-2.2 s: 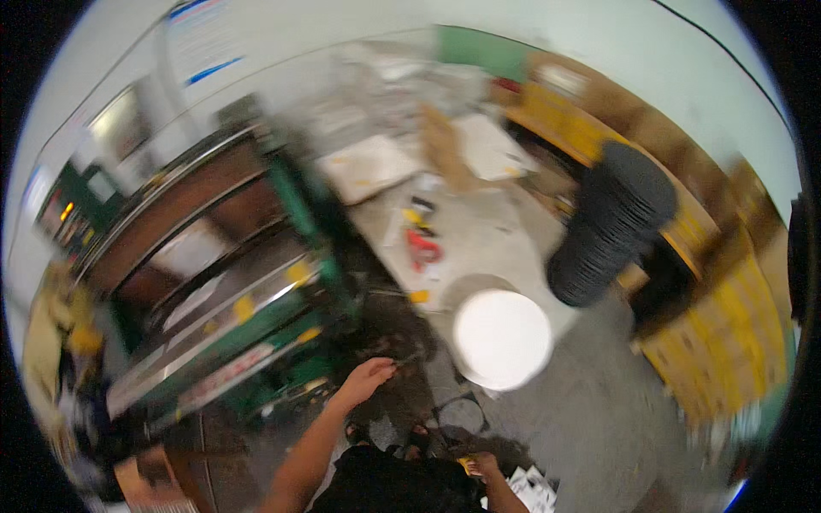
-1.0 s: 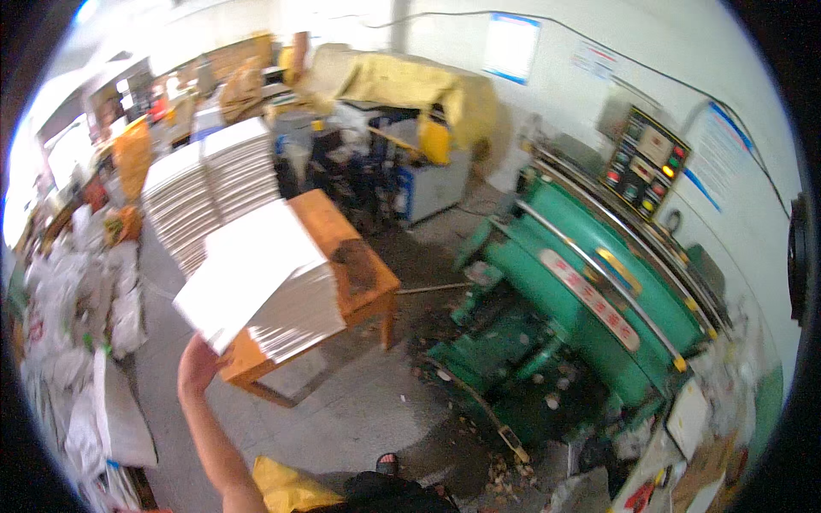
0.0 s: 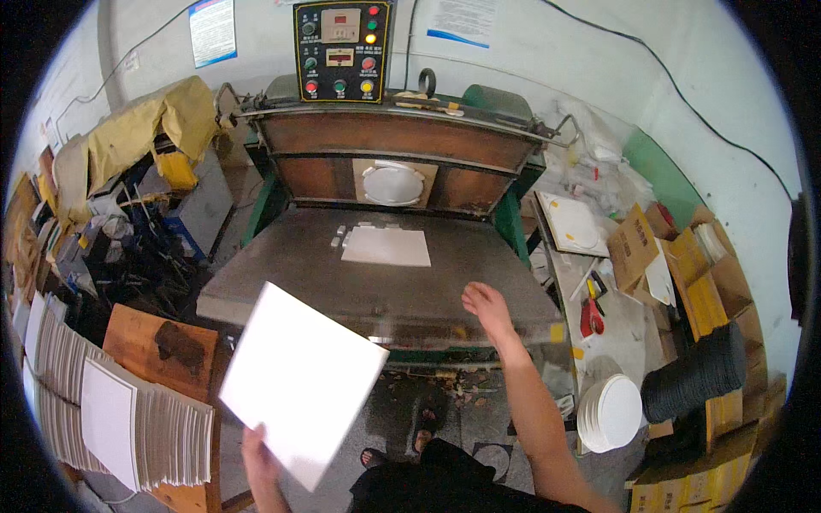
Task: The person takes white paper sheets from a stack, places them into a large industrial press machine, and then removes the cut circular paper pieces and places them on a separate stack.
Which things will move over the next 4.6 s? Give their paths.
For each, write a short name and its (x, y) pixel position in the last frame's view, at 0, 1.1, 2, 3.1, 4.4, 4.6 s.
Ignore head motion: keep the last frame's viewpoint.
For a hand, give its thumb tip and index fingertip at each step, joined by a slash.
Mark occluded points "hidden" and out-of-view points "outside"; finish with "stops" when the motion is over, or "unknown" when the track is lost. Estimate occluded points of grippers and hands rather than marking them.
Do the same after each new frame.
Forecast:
white paperboard piece: (386, 246) (521, 309) (528, 395) (616, 410) hidden hidden
white paperboard piece: (303, 381) (389, 265) (397, 251) stops
white paperboard piece: (109, 417) (109, 417) hidden hidden (115, 433) (150, 489)
left hand: (264, 429)/(263, 406) (372, 295)/(376, 297) (498, 341)/(496, 348) (594, 403)/(588, 397) (146, 501)/(147, 500) outside
right hand: (468, 289)/(467, 286) (557, 330)/(551, 325) (547, 437)/(544, 432) outside (458, 427)/(458, 429) (467, 442)/(468, 445)

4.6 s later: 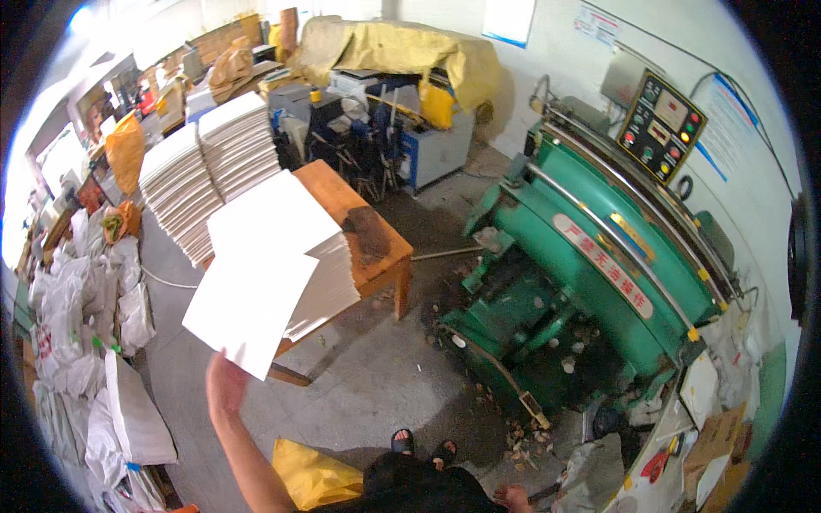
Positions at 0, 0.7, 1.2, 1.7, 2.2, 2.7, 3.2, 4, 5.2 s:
white paperboard piece: (603, 296) (603, 296) (567, 302) (654, 365) (629, 439) (606, 482) outside outside hidden
white paperboard piece: (249, 305) (471, 330) (542, 394) (592, 308) (590, 302) (599, 302) stops
left hand: (226, 349)/(238, 341) (401, 354)/(401, 329) (482, 414)/(476, 400) (567, 326)/(567, 326) (600, 342)/(602, 320) (629, 378)/(623, 382) (603, 469)/(596, 469) outside (233, 277)/(233, 282)
right hand: (503, 482)/(501, 485) (619, 385)/(609, 376) (590, 321)/(585, 323) (657, 409)/(656, 404) (626, 485)/(631, 483) outside outside outside (514, 456)/(511, 456)

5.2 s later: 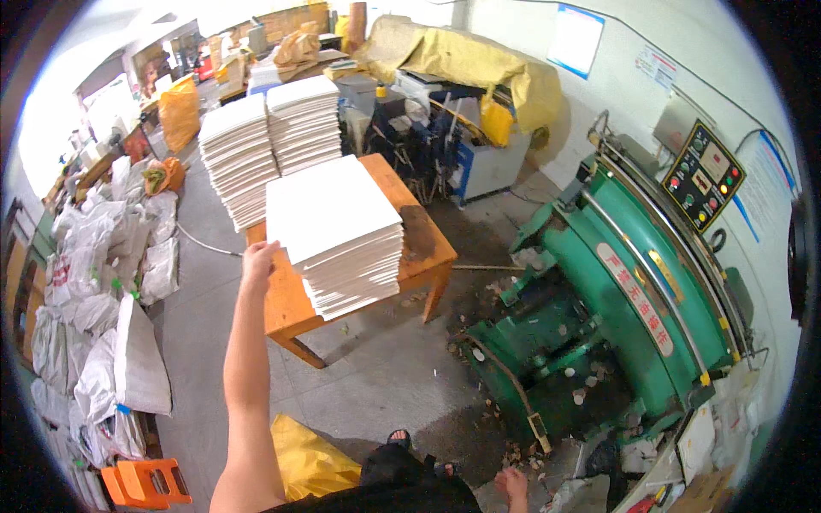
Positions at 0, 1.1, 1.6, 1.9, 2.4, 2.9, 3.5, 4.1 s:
white paperboard piece: (616, 336) (616, 336) (618, 333) (667, 374) (633, 472) (582, 505) outside outside
white paperboard piece: (328, 208) (517, 390) (568, 390) (592, 339) (600, 336) (602, 335) (612, 332) (612, 332)
left hand: (277, 242)/(275, 248) (469, 377)/(472, 364) (531, 396)/(532, 391) (578, 356)/(578, 354) (586, 339)/(571, 323) (613, 381)/(619, 363) outside outside
right hand: (506, 471)/(503, 471) (638, 379)/(633, 383) (620, 358)/(618, 356) (661, 417)/(659, 412) outside outside outside unknown

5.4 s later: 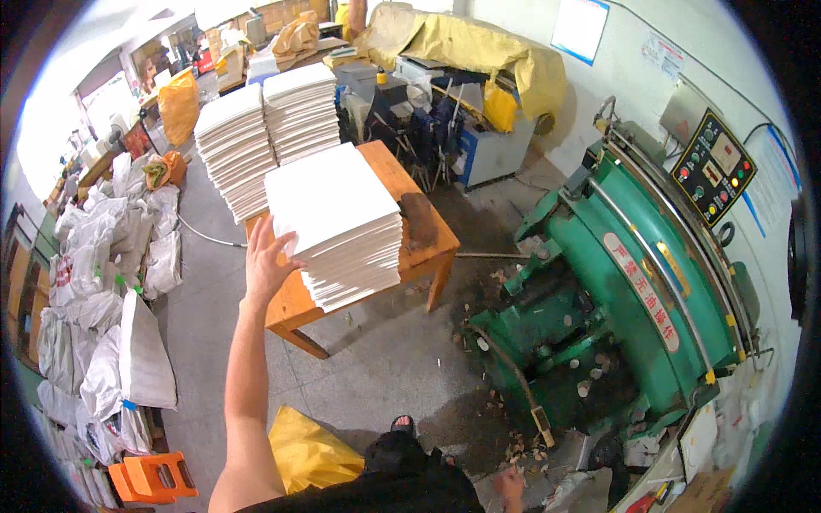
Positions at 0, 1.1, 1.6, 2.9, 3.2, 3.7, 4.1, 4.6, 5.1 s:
white paperboard piece: (619, 325) (619, 325) (610, 325) (589, 493) outside outside outside outside outside
white paperboard piece: (328, 196) (379, 244) (605, 382) (627, 341) (627, 341) (627, 341) (627, 341) hidden hidden
left hand: (296, 256)/(288, 230) (284, 272)/(285, 260) (528, 392)/(527, 386) (644, 407)/(639, 408) (608, 473)/(614, 474) outside outside outside (327, 273)/(320, 270)
right hand: (501, 471)/(499, 472) (656, 365)/(650, 368) (621, 349)/(618, 348) outside outside outside outside outside (490, 510)/(486, 511)

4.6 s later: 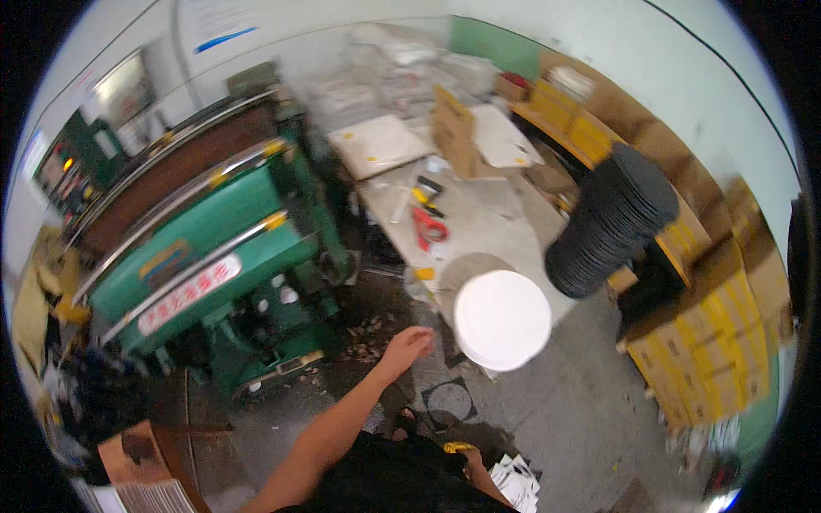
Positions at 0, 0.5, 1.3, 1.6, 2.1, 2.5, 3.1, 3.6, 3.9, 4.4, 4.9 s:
white paperboard piece: hidden hidden hidden hidden (198, 307) (204, 254) (298, 312) (317, 357) (323, 368) (397, 383) (493, 309)
white paperboard piece: hidden hidden hidden (135, 507) (212, 415) (196, 326) (190, 310) (195, 299) stops
white paper offcut with round hole: hidden hidden hidden hidden hidden hidden hidden hidden hidden (423, 415) (586, 500)
left hand: (421, 338)/(423, 332) outside unknown
right hand: (461, 447)/(456, 451) (401, 408)/(405, 409) (302, 416)/(306, 409) (176, 346)/(178, 342) (224, 289)/(229, 291) (245, 249)/(248, 249) (344, 323)/(349, 310) (360, 379)/(366, 369) (376, 403)/(378, 395) (437, 421)/(430, 417) (560, 495)/(558, 498)

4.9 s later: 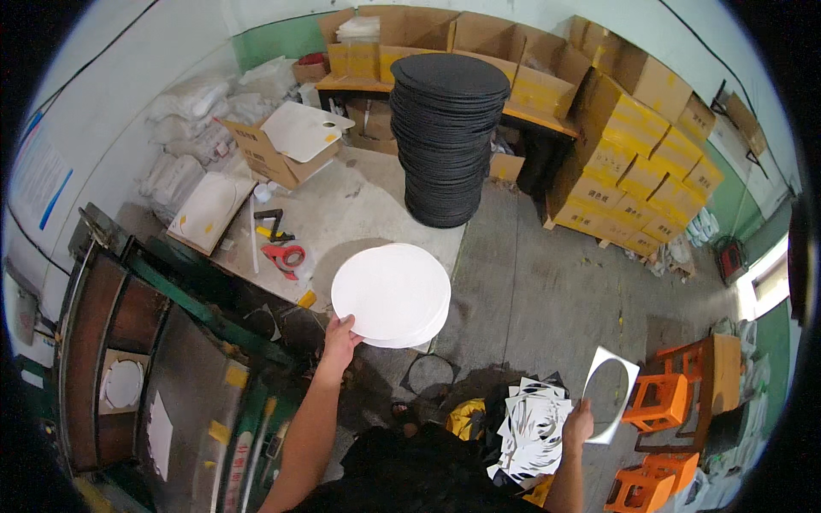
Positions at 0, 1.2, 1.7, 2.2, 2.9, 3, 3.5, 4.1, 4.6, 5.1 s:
white paperboard piece: (390, 291) (412, 282) hidden hidden (391, 280) stops
white paperboard piece: (159, 433) hidden hidden hidden (167, 458) (164, 456) (150, 383) (193, 417) (192, 443) (271, 361)
white paperboard piece: hidden hidden hidden hidden outside outside (173, 449) (168, 450) (171, 442) (171, 442)
right hand: (579, 405)/(580, 408) (436, 269)/(431, 257) (342, 334)/(338, 317) (295, 482)/(297, 475) (182, 416)/(188, 415) (180, 419)/(185, 418) (202, 347)/(204, 340) (258, 397)/(265, 373) (294, 431)/(295, 416) (529, 419)/(524, 412)

